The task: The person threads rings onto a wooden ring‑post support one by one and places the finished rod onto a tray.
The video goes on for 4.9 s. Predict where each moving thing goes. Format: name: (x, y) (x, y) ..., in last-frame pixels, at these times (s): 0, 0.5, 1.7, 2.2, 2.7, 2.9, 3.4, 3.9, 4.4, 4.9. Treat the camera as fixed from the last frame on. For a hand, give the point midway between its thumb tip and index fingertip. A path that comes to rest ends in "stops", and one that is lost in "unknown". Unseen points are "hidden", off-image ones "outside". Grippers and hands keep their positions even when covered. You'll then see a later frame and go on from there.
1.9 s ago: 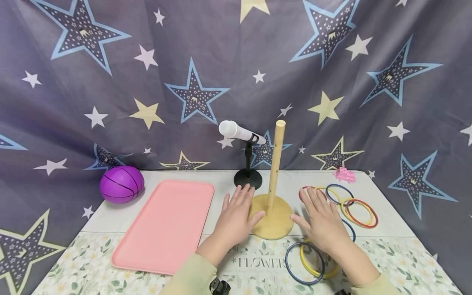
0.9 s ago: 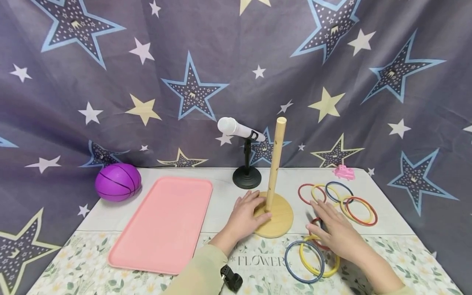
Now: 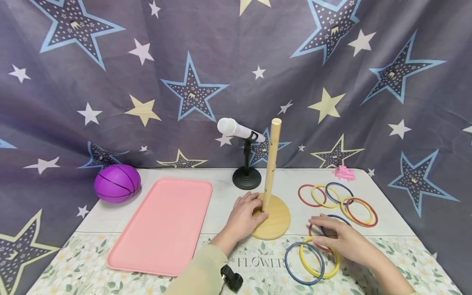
yellow ring: (319, 256) (319, 256) (320, 256) (320, 253) (319, 238) (319, 234) (314, 209) (313, 181) (300, 158) (281, 143)
left hand: (261, 210) (254, 211) (237, 214) stops
right hand: (304, 228) (304, 235) (304, 240) (305, 233) (307, 220) (309, 216) (314, 197) (320, 170) (312, 147) (294, 132)

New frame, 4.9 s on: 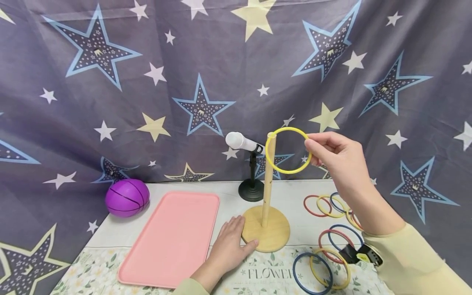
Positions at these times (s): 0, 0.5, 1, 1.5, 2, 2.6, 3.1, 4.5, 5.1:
yellow ring: (288, 151) (276, 147) (272, 152) (271, 161) (271, 174) (268, 195) (267, 207) (266, 226) (266, 228)
right hand: (300, 141) (287, 140) (281, 146) (280, 156) (279, 169) (275, 187) (274, 200) (272, 219) (271, 220)

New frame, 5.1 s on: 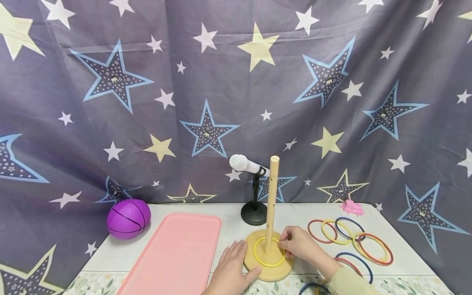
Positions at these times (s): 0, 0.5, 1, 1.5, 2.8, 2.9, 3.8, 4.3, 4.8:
blue ring: (315, 291) (315, 291) (315, 291) (315, 291) (315, 291) (315, 291) (318, 293) (317, 279) (312, 270)
right hand: (275, 243) (278, 240) (286, 243) (296, 245) (311, 281) (310, 281) (311, 277) (311, 267) (311, 257)

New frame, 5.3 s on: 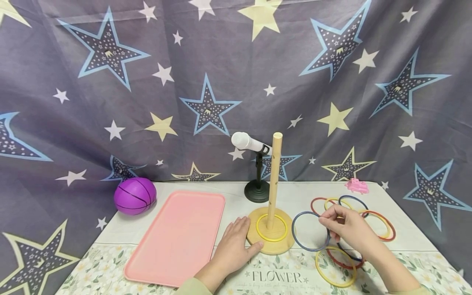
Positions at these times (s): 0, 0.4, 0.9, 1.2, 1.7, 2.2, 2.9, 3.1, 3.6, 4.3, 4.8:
blue ring: (310, 231) (312, 218) (311, 200) (307, 190) (304, 176) (296, 164) (285, 151) (283, 149) (277, 150) (276, 164) (276, 170)
right hand: (314, 220) (317, 207) (318, 193) (315, 183) (313, 170) (307, 159) (296, 146) (294, 144) (288, 146) (286, 157) (283, 165)

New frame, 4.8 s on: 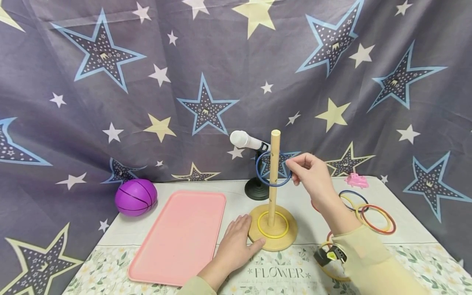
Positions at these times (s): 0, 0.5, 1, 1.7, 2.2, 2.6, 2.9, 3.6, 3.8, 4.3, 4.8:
blue ring: (274, 168) (274, 181) (275, 197) (273, 213) (273, 220) stops
right hand: (282, 163) (282, 175) (281, 188) (278, 203) (277, 211) (277, 214) (278, 215) (278, 215) (278, 215) (290, 213) (303, 218)

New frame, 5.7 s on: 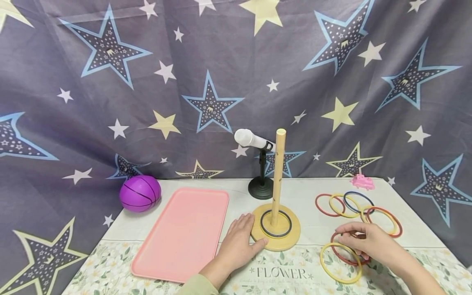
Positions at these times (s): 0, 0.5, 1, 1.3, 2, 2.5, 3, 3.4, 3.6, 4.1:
yellow ring: (341, 262) (341, 262) (340, 264) (340, 266) (339, 267) (340, 267) (337, 260) (337, 246) (335, 237) (333, 207)
right hand: (331, 234) (330, 242) (331, 244) (332, 245) (334, 250) (334, 249) (334, 242) (335, 230) (334, 221) (335, 197)

